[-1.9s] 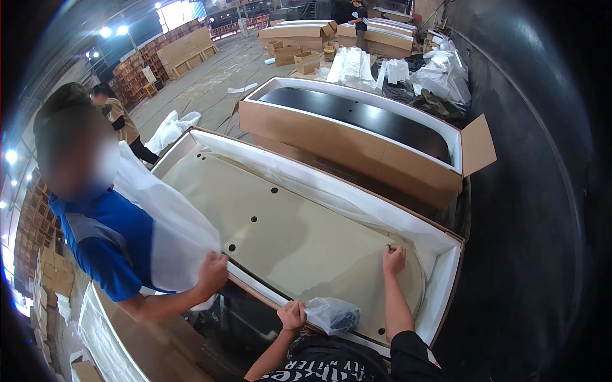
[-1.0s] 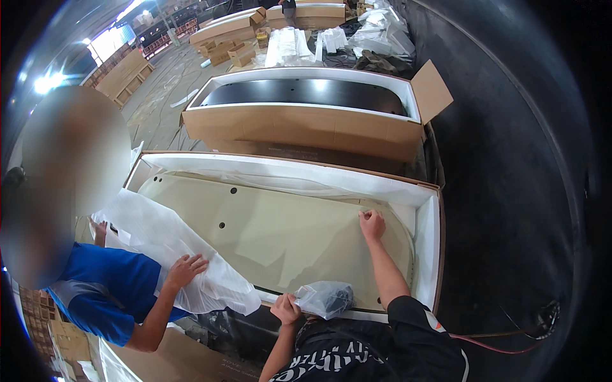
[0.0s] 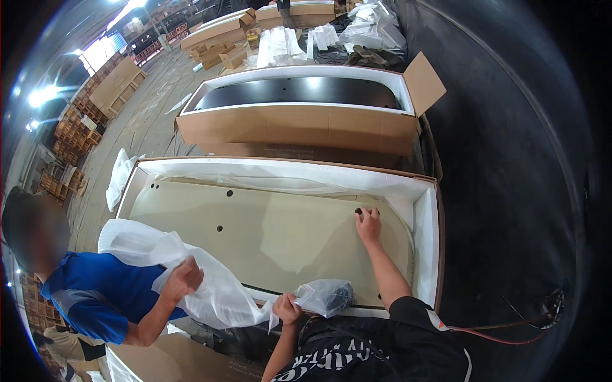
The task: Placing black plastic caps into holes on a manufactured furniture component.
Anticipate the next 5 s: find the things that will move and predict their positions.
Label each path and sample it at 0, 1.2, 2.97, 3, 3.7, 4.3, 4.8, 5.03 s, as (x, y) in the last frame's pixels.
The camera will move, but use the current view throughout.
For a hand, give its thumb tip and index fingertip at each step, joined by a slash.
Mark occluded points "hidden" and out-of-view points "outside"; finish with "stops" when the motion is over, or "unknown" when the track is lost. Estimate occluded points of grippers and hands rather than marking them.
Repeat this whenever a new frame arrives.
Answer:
clear plastic bag of black caps: (325, 297) (325, 296) (328, 295) (329, 294) (328, 293) (328, 293) (335, 315) (317, 347)
left hand: (291, 294)/(292, 301) (290, 294)/(292, 299) (295, 293)/(295, 298) (295, 292)/(295, 297) (297, 291)/(296, 296) (295, 291)/(295, 298) (316, 307)/(320, 303) (292, 337)/(296, 338)
right hand: (356, 215)/(362, 210) (352, 218)/(361, 212) (362, 201)/(363, 204) (362, 200)/(362, 202) (363, 208)/(366, 200) (364, 261)/(370, 250) (407, 308)/(406, 303) (402, 306)/(402, 303)

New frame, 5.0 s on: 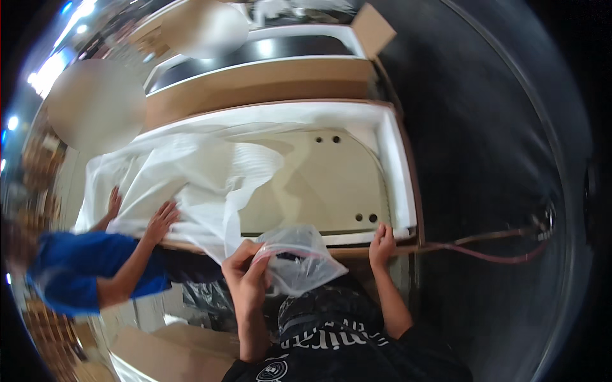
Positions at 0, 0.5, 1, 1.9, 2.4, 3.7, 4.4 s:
clear plastic bag of black caps: (298, 260) (300, 319) (289, 324) (277, 330) (285, 321) (309, 339) hidden
left hand: (269, 253)/(273, 253) (289, 328)/(288, 326) (292, 337)/(291, 340) (284, 345)/(281, 345) (290, 341)/(290, 342) (332, 350)/(337, 350) (298, 356)/(301, 356)
right hand: (384, 227)/(383, 224) (361, 225)/(363, 224) (299, 218)/(299, 216) (272, 189)/(265, 182) unknown

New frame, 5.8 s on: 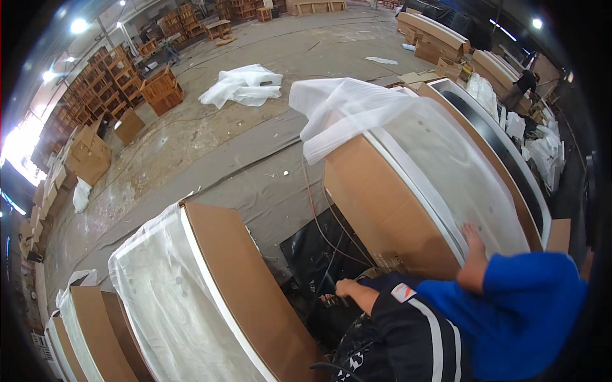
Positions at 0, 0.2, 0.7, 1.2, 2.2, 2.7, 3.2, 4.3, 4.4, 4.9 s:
clear plastic bag of black caps: hidden hidden hidden hidden hidden hidden (377, 75) (434, 103) (439, 106) (449, 110)
left hand: (301, 312)/(297, 310) (280, 302)/(275, 301) (262, 263)/(259, 265) (248, 201)/(246, 204) (295, 82)/(292, 85) (337, 82)/(335, 84) (365, 75)/(367, 75) (434, 93)/(432, 94) (439, 96)/(436, 97) (451, 98)/(444, 97)
right hand: (338, 293)/(341, 290) (352, 270)/(356, 267) (308, 221)/(311, 221) (289, 206)/(291, 207) (325, 128)/(325, 133) (325, 116)/(325, 120) (371, 59)/(373, 59) (428, 104)/(429, 108) (434, 108)/(434, 112) (442, 113)/(443, 115)

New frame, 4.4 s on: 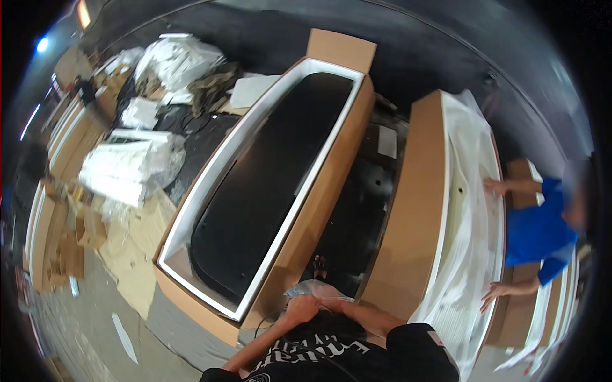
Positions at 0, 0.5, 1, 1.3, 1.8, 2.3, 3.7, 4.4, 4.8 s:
clear plastic bag of black caps: (316, 292) (316, 272) (283, 294) (248, 311) (231, 323) stops
left hand: (319, 303)/(311, 307) (314, 281)/(312, 294) (278, 310)/(285, 320) (244, 323)/(252, 334) (220, 333)/(231, 343) (208, 324)/(221, 334) (209, 332)/(222, 340) (210, 331)/(224, 338) (214, 328)/(229, 334)
right hand: (312, 298)/(313, 294) (315, 281)/(315, 278) (286, 302)/(288, 299) (255, 313)/(259, 311) (238, 328)/(238, 326) (238, 286)/(237, 284) (248, 280)/(246, 275) (250, 277)/(252, 276) (248, 276)/(255, 272)

